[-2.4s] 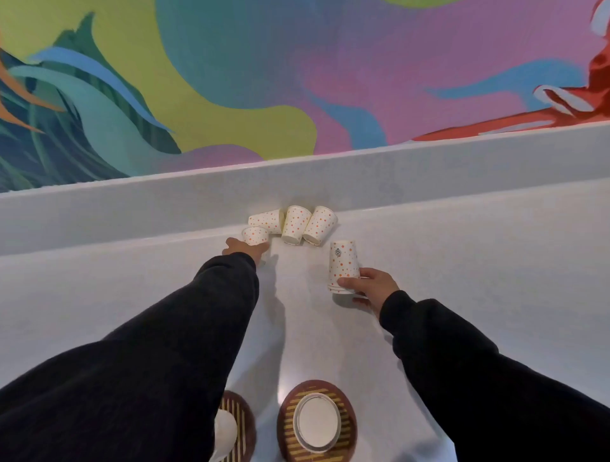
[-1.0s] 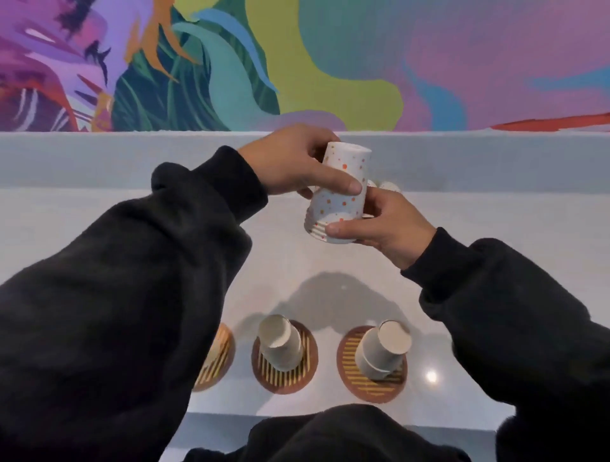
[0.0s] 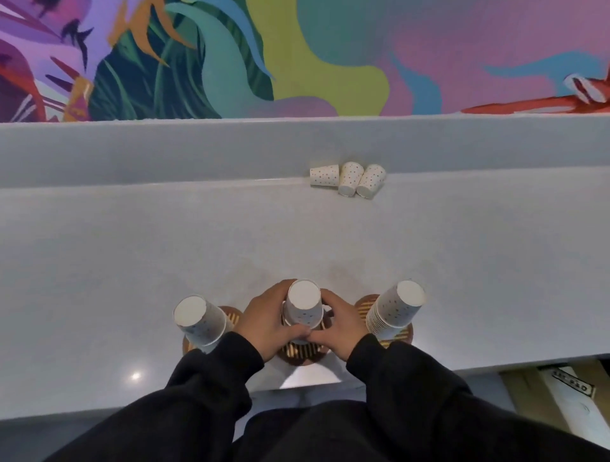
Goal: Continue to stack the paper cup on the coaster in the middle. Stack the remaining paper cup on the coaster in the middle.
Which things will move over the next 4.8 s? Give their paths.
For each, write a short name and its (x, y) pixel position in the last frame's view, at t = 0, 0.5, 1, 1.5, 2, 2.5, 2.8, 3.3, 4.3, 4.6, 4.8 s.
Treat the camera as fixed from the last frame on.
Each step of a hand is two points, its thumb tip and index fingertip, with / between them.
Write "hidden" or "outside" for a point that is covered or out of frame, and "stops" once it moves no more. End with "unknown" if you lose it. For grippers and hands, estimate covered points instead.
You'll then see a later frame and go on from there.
stack of dotted paper cups: (303, 322) (305, 308) stops
dotted paper cup: (304, 302) (277, 260) (175, 313) (202, 322) (202, 322) (202, 322) (202, 322) (202, 322) hidden hidden hidden
left hand: (313, 331)/(305, 284) (301, 290)/(270, 244) (205, 331)/(166, 300) (228, 366)/(198, 328) (234, 358)/(202, 334) (233, 358)/(203, 334) (231, 358)/(202, 335) (218, 368)/(179, 318) (331, 149)/(331, 134) (325, 180)/(330, 160) (338, 190)/(340, 173)
right hand: (297, 334)/(306, 294) (298, 335)/(307, 295) (300, 336)/(308, 295) (300, 342)/(309, 301) (301, 346)/(312, 312) (302, 345)/(313, 313) (301, 345)/(311, 313) (331, 320)/(336, 281) (420, 147)/(418, 141) (400, 173)/(391, 165) (388, 188)/(375, 173)

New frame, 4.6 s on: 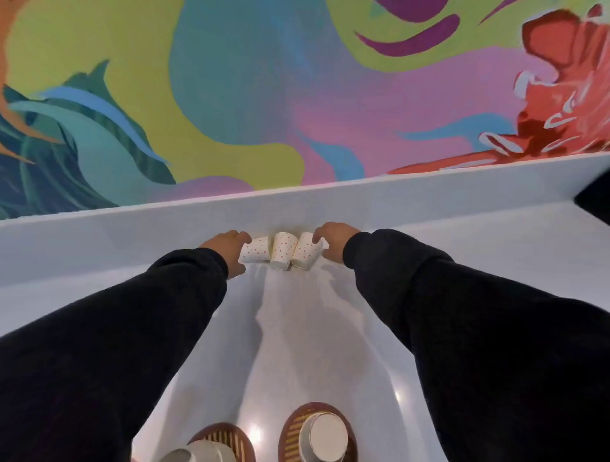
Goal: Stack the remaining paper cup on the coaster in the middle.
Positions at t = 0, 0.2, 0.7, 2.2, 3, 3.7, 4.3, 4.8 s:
dotted paper cup: (255, 251) (255, 251) (255, 251) (255, 251) (255, 251) (249, 254) (254, 224) (261, 226)
dotted paper cup: (283, 250) (283, 250) (282, 249) (286, 282) (285, 279) (296, 276) (302, 271) (300, 262)
dotted paper cup: (307, 250) (303, 253) (307, 256) (301, 257) (275, 259) (289, 261) (296, 258) (295, 250)
left hand: (242, 268)/(248, 241) (260, 273)/(264, 251) (278, 280)/(279, 262) (281, 267)/(274, 264) (269, 247)/(266, 241) (245, 267)/(242, 239) (257, 226)/(247, 217) (262, 218)/(250, 220)
right hand: (325, 250)/(316, 241) (319, 262)/(305, 246) (328, 266)/(309, 250) (306, 242)/(291, 253) (284, 271)/(287, 265) (290, 266)/(296, 252) (295, 265)/(301, 249) (290, 263)/(297, 240)

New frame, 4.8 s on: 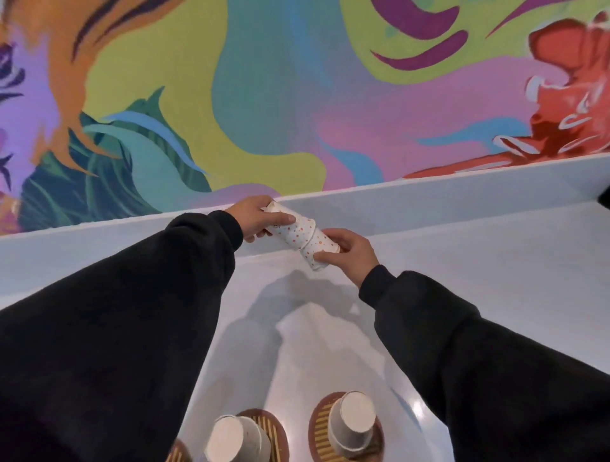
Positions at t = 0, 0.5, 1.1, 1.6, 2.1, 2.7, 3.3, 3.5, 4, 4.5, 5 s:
stack of dotted paper cups: (236, 441) (236, 441) (236, 441) (236, 441) (236, 441) (236, 441) (236, 441) (236, 441) (236, 441) (237, 441) (246, 423)
dotted paper cup: (291, 225) (302, 245) (344, 377) (356, 421) (354, 418) (285, 413) (303, 429) (358, 414) stops
dotted paper cup: (325, 259) (322, 254) (356, 397) (357, 442) (355, 442) (354, 442) hidden hidden hidden hidden hidden
dotted paper cup: (320, 249) (317, 250) (354, 389) (357, 436) (354, 436) (354, 416) (356, 427) (359, 437) hidden hidden hidden
left hand: (293, 217)/(281, 220) (313, 248)/(308, 238) (356, 384)/(348, 336) (368, 443)/(354, 389) (366, 453)/(345, 393) (305, 437)/(262, 382) (323, 461)/(284, 408) (381, 442)/(352, 392) (370, 455)/(334, 386) outside/(218, 421) outside
right hand: (318, 258)/(323, 238) (302, 273)/(313, 235) (342, 416)/(349, 338) (356, 453)/(361, 398) (350, 454)/(357, 401) outside/(363, 391) (345, 447)/(360, 392) (349, 448)/(360, 400) (353, 461)/(372, 392) outside/(252, 423) outside/(273, 459)

